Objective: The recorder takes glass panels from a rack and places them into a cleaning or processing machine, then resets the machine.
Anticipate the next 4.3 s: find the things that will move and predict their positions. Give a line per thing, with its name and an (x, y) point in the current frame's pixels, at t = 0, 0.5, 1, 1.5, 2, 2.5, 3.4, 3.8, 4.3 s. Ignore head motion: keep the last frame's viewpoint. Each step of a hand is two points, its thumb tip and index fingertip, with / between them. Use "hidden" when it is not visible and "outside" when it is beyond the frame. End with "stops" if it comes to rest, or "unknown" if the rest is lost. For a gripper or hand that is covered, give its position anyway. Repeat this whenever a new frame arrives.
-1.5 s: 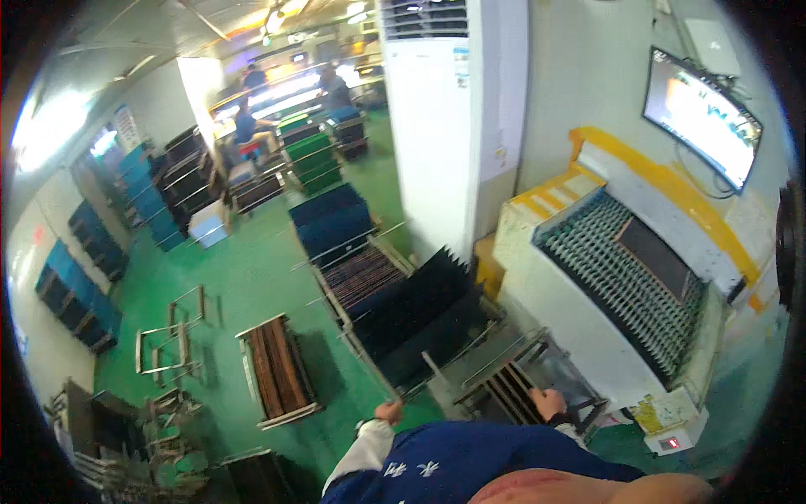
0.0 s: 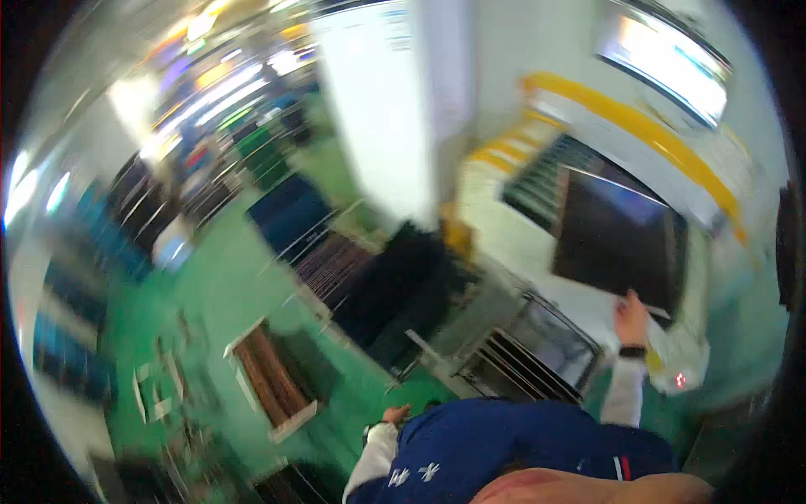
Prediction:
dark glossy panel with copper edge: (615, 239) (627, 246) (630, 223) (623, 214) (619, 200) stops
dark glossy panel with copper edge: hidden (536, 365) (536, 365) (536, 365) (536, 365) (515, 354) (529, 343) (579, 311) (615, 261)
left hand: (411, 406)/(408, 407) (393, 411)/(394, 404) (390, 414)/(392, 404) (394, 421)/(394, 410) (399, 407)/(399, 410) (406, 401)/(406, 405) (410, 401)/(410, 403) (404, 403)/(402, 406) (402, 404)/(400, 401)
right hand: (619, 302)/(625, 298) (610, 289)/(600, 292) (606, 244)/(613, 235) (587, 244)/(596, 232) (579, 262)/(586, 249) (528, 354)/(531, 359) (545, 343)/(553, 347) (614, 305)/(616, 309) (623, 310)/(622, 314)

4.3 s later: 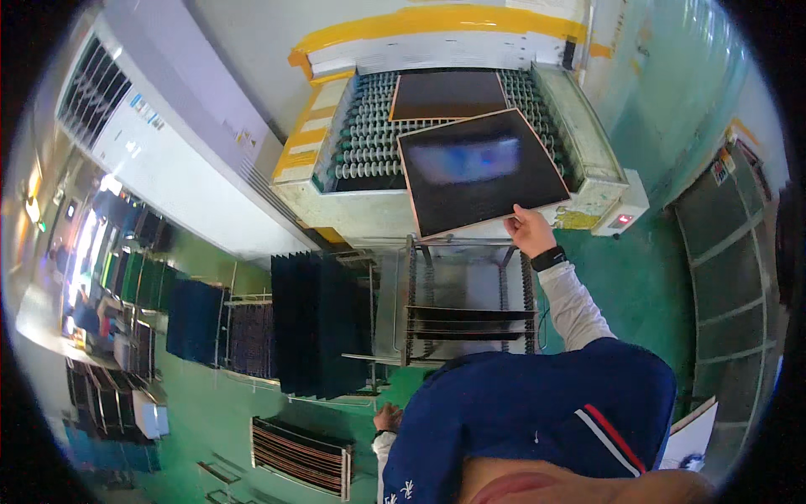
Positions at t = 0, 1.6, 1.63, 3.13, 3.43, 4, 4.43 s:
dark glossy panel with copper edge: (479, 170) (466, 151) (464, 151) (450, 93) stops
dark glossy panel with copper edge: (470, 315) (470, 315) (470, 315) (453, 313) (447, 314) (447, 312) (449, 303)
left hand: (395, 406)/(392, 404) (390, 414)/(392, 414) (391, 415)/(390, 414) (397, 414)/(399, 414) (399, 420)/(402, 419) (403, 417)/(407, 417) (404, 407)/(407, 408)
right hand: (519, 208)/(522, 211) (483, 192)/(476, 205) (482, 192)/(475, 204) (470, 309)/(480, 306) (469, 308)/(481, 307) (475, 305)/(487, 302) (494, 276)/(504, 273)

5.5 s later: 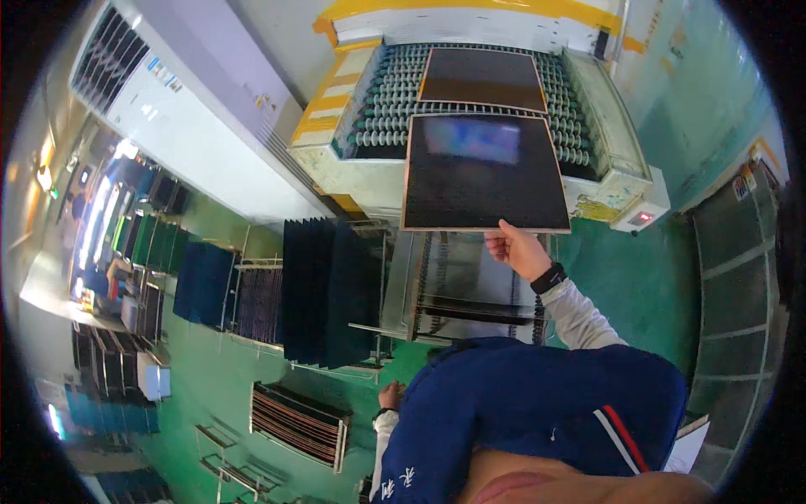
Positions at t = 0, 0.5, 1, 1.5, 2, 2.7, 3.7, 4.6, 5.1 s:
dark glossy panel with copper edge: (482, 173) (484, 150) (496, 134) (465, 133) (448, 150) (401, 139) stops
dark glossy panel with copper edge: (481, 306) (481, 306) (481, 306) (481, 306) (481, 306) (481, 306) (462, 293) (462, 298) (458, 292)
left hand: (398, 384)/(397, 381) (396, 392)/(398, 396) (394, 393)/(398, 397) (398, 390)/(397, 389) (401, 387)/(404, 387) (404, 379)/(406, 380) (397, 392)/(400, 393) (394, 391)/(398, 393) (384, 391)/(386, 394)
right hand: (506, 223)/(492, 238) (485, 207)/(473, 224) (491, 193)/(479, 208) (491, 186)/(483, 197) (491, 168)/(482, 177) (474, 203)/(474, 215) (483, 289)/(499, 289) (483, 293)/(497, 288) (478, 287)/(491, 284)

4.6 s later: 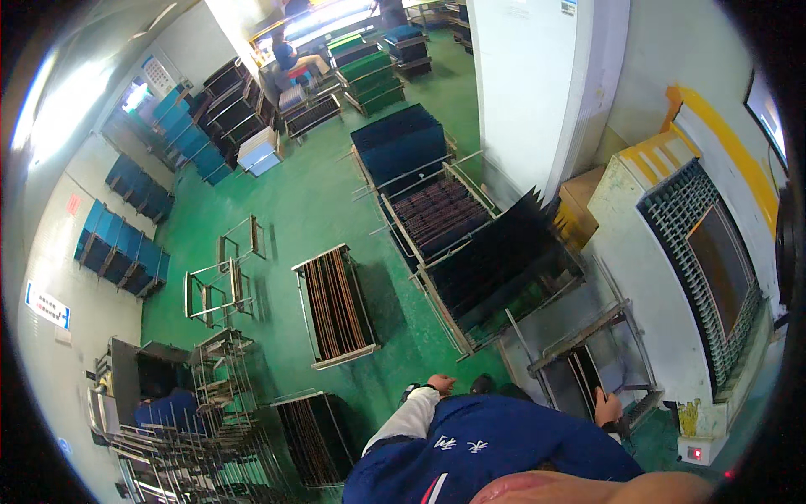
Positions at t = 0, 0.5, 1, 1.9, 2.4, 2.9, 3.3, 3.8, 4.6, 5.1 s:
dark glossy panel with copper edge: (589, 378) (591, 372) (589, 368) (589, 368) (590, 370) (590, 372) (589, 372) (591, 368) (642, 384) (716, 320)
left hand: (456, 379)/(455, 383) (452, 371)/(448, 374) (455, 371)/(450, 376) (450, 364)/(448, 367) (449, 370)/(445, 371) (447, 371)/(445, 373) (446, 376)/(445, 378) (461, 386)/(460, 381) (474, 382)/(469, 381) (465, 377)/(468, 371)
right hand: (602, 389)/(607, 396) (603, 382)/(608, 389) (602, 382)/(608, 391) (601, 386)/(605, 397) (603, 384)/(605, 392) (604, 386)/(604, 394) (604, 387)/(604, 395) (602, 387)/(603, 397) (663, 398)/(665, 408) (706, 368)/(704, 369)

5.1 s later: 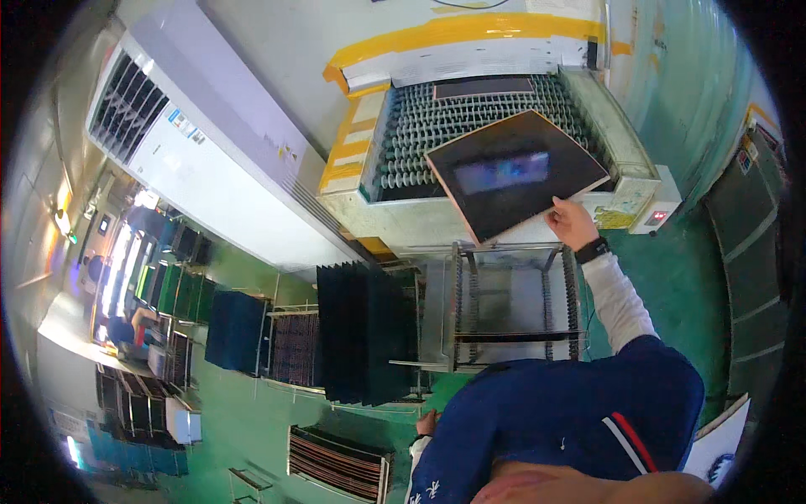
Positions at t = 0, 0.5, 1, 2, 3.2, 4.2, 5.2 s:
dark glossy panel with copper edge: (514, 174) (498, 138) (492, 128) (477, 95) stops
dark glossy panel with copper edge: (516, 336) (516, 336) (516, 336) (516, 336) (488, 328) (487, 333) (484, 325)
left hand: (439, 416)/(436, 411) (432, 428)/(432, 428) (431, 436)/(430, 434) (449, 428)/(449, 430) (432, 403)/(433, 408) (437, 408)/(437, 406) (438, 391)/(437, 394)
right hand: (560, 200)/(560, 204) (512, 172)/(505, 181) (482, 167)/(485, 147) (474, 234)/(464, 219) (510, 327)/(520, 327) (508, 331)/(519, 327) (513, 301)/(517, 299)

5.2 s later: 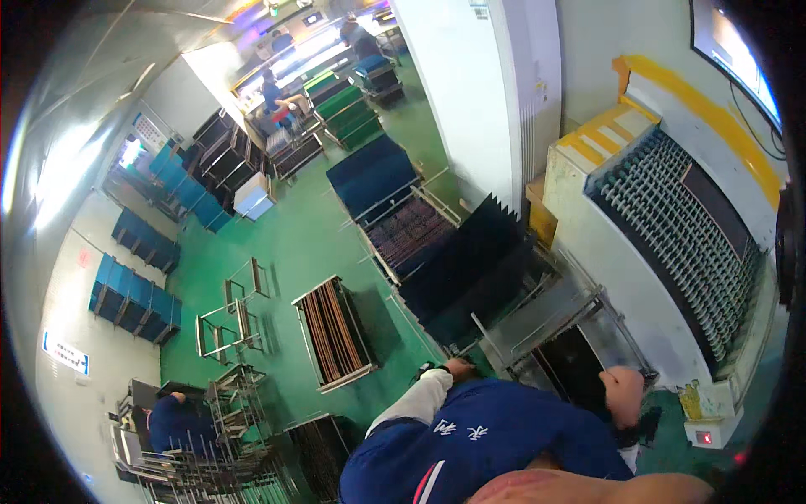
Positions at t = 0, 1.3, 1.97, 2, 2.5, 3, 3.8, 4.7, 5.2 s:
dark glossy panel with copper edge: (577, 369) (675, 294) (699, 241) (699, 241) (704, 235) (707, 228) (707, 228) (707, 228) hidden
dark glossy panel with copper edge: (550, 375) (550, 375) (550, 375) (550, 375) (550, 375) (550, 375) (550, 375) (578, 383) (675, 283)
left hand: (474, 369)/(469, 371) (473, 368)/(472, 368) (452, 373)/(458, 367) (450, 373)/(456, 367) (456, 378)/(460, 368) (458, 377)/(462, 372) (471, 371)/(472, 368) (467, 365)/(468, 363) (455, 374)/(452, 373)
right hand: (607, 375)/(610, 377) (688, 368)/(695, 362) (679, 284)/(672, 284) (674, 280)/(666, 281) (666, 260)/(677, 249) (671, 261)/(679, 250) (568, 372)/(580, 357) (606, 389)/(612, 392) (696, 342)/(696, 338)

